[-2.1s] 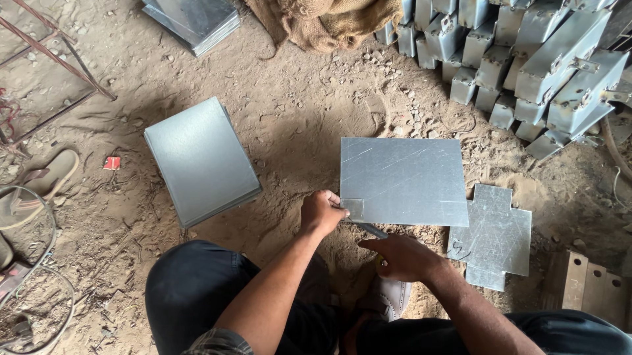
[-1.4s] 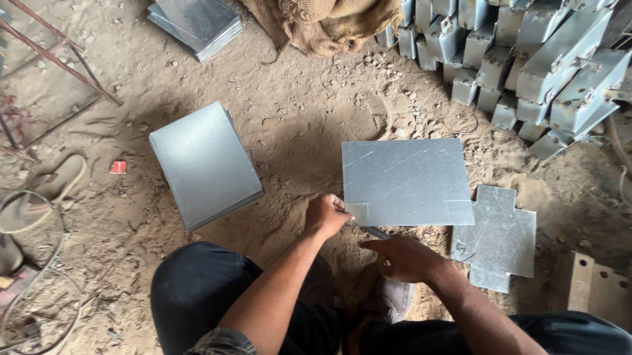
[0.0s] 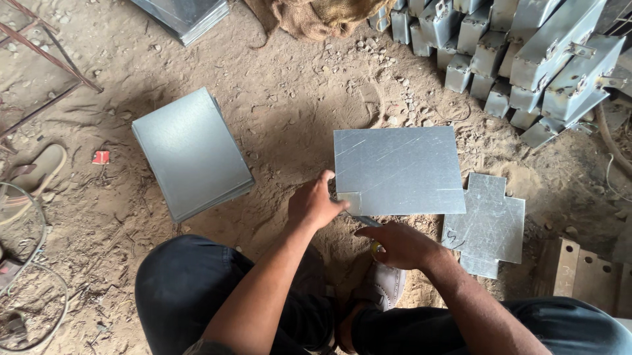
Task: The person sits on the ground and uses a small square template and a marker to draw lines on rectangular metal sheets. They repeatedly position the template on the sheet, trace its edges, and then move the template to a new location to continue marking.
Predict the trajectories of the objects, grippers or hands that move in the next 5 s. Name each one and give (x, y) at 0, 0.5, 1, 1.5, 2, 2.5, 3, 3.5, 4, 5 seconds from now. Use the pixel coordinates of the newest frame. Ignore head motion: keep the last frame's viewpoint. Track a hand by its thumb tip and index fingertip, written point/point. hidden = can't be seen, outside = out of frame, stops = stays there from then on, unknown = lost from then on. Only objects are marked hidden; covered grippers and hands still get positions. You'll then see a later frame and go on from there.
round yellow marking disc: (377, 247) (376, 248) (375, 247) (375, 248) (375, 249) (379, 248) (378, 247) (378, 247) (363, 222) (410, 180)
left hand: (342, 205)/(330, 181) (338, 219)/(340, 190) (335, 216)/(338, 190) (332, 217)/(339, 191) (334, 218)/(338, 195) (340, 220)/(339, 194) (334, 224)/(335, 198) (332, 214)/(339, 190) (349, 205)/(343, 188) (335, 215)/(340, 187)
right hand: (377, 254)/(356, 234) (377, 255)/(356, 235) (376, 255)/(355, 234) (378, 256)/(355, 235) (377, 257)/(356, 237) (379, 257)/(362, 234) (372, 249)/(362, 233) (382, 256)/(362, 232) (363, 226)/(348, 213) (419, 172)/(411, 164)

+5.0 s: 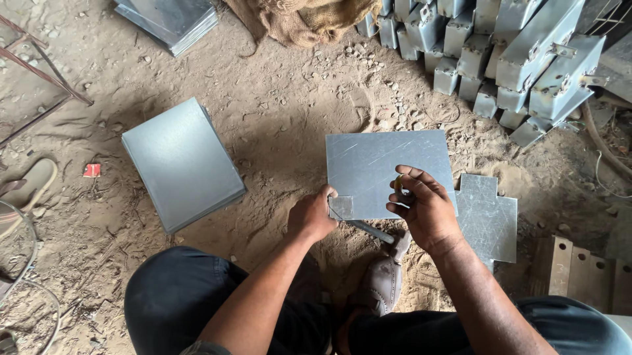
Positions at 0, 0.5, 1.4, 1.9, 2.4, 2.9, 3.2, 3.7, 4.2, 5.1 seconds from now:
round yellow marking disc: (399, 186) (404, 187) (407, 187) (387, 201) (383, 205) (372, 210) (367, 196) (363, 192) (374, 197) (369, 205)
left hand: (327, 223)/(330, 195) (330, 222)/(331, 194) (319, 212)/(316, 186) (343, 192)/(338, 204) (342, 198)/(345, 205) (344, 197)/(348, 202) (348, 197)/(352, 202) stops
right hand: (407, 179)/(399, 170) (411, 178)/(404, 169) (414, 179)/(408, 167) (382, 198)/(395, 182) (377, 206)/(387, 188) (369, 215)/(370, 197) (363, 201)/(367, 185) (359, 192)/(360, 179) (372, 200)/(377, 185) (366, 207)/(369, 196)

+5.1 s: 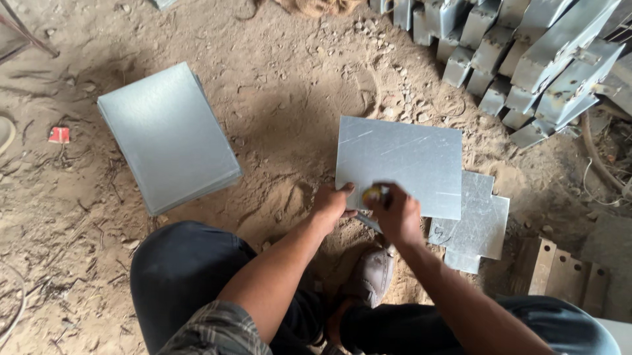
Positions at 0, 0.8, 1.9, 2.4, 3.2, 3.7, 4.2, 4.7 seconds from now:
round yellow marking disc: (372, 196) (367, 204) (363, 204) (368, 181) (368, 197) (364, 181) (361, 204) (365, 178)
right hand: (370, 199)/(373, 187) (366, 203)/(369, 196) (360, 204)/(360, 201) (367, 183)/(371, 169) (367, 201)/(368, 185) (363, 183)/(370, 172) (360, 209)/(362, 199) (363, 184)/(367, 167)

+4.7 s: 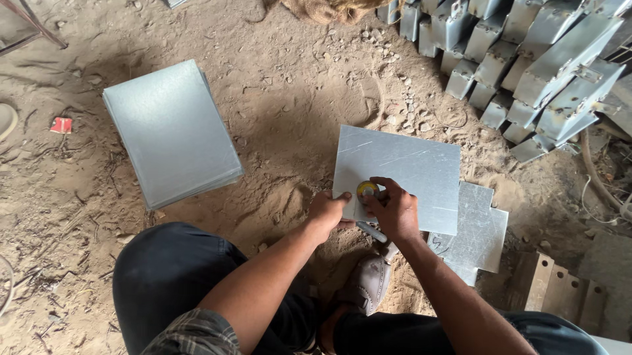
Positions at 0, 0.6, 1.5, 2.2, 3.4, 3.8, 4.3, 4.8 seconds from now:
round yellow marking disc: (367, 190) (361, 220) (334, 178) (344, 180) (352, 181) stops
right hand: (366, 196)/(370, 179) (365, 221)/(362, 206) (335, 183)/(332, 170) (346, 185)/(343, 174) (352, 184)/(348, 174) (353, 184)/(348, 174) (356, 188)/(355, 177) (356, 184)/(352, 180)

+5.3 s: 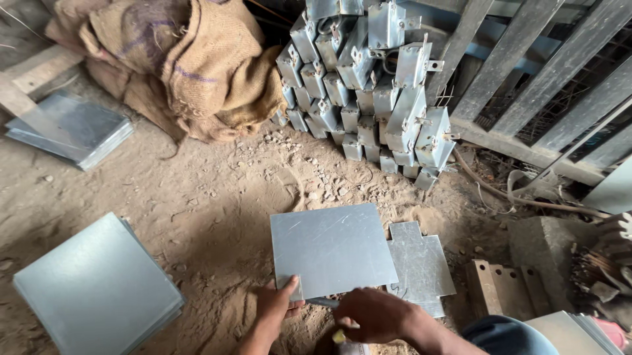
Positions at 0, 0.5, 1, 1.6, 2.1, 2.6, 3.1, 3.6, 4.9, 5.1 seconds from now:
small square metal template: (289, 287) (287, 285) (287, 284) (280, 279) (284, 284) (309, 298) (279, 270) (290, 286) stops
round yellow marking disc: (339, 336) (336, 344) (334, 350) (334, 347) (339, 319) (353, 288) hidden hidden (371, 226) (385, 227)
left hand: (293, 279)/(292, 284) (295, 284)/(288, 284) (299, 284)/(277, 277) (288, 280)/(282, 281) (292, 289)/(289, 287) (316, 302)/(319, 292) (280, 268)/(276, 273) (292, 283)/(287, 285) (287, 293)/(280, 300) (288, 293)/(280, 298)
right hand: (345, 332)/(344, 331) outside outside/(336, 346) (339, 351)/(337, 343) (347, 325)/(343, 317) (355, 294)/(358, 285) (356, 271)/(361, 276) (354, 263)/(361, 267) (375, 233)/(371, 231) (393, 231)/(389, 230)

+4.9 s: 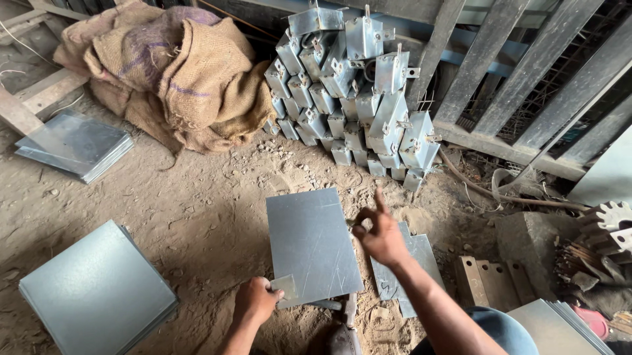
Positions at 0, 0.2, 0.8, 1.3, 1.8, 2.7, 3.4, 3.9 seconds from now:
round yellow marking disc: (353, 224) (364, 224) (342, 273) (339, 276) (338, 279) (363, 242) (345, 266) (347, 266)
right hand: (356, 230)/(353, 228) (372, 227)/(368, 226) (345, 275)/(333, 257) (341, 277)/(335, 266) (341, 280)/(330, 262) (366, 246)/(361, 227) (346, 269)/(340, 249) (349, 268)/(345, 252)

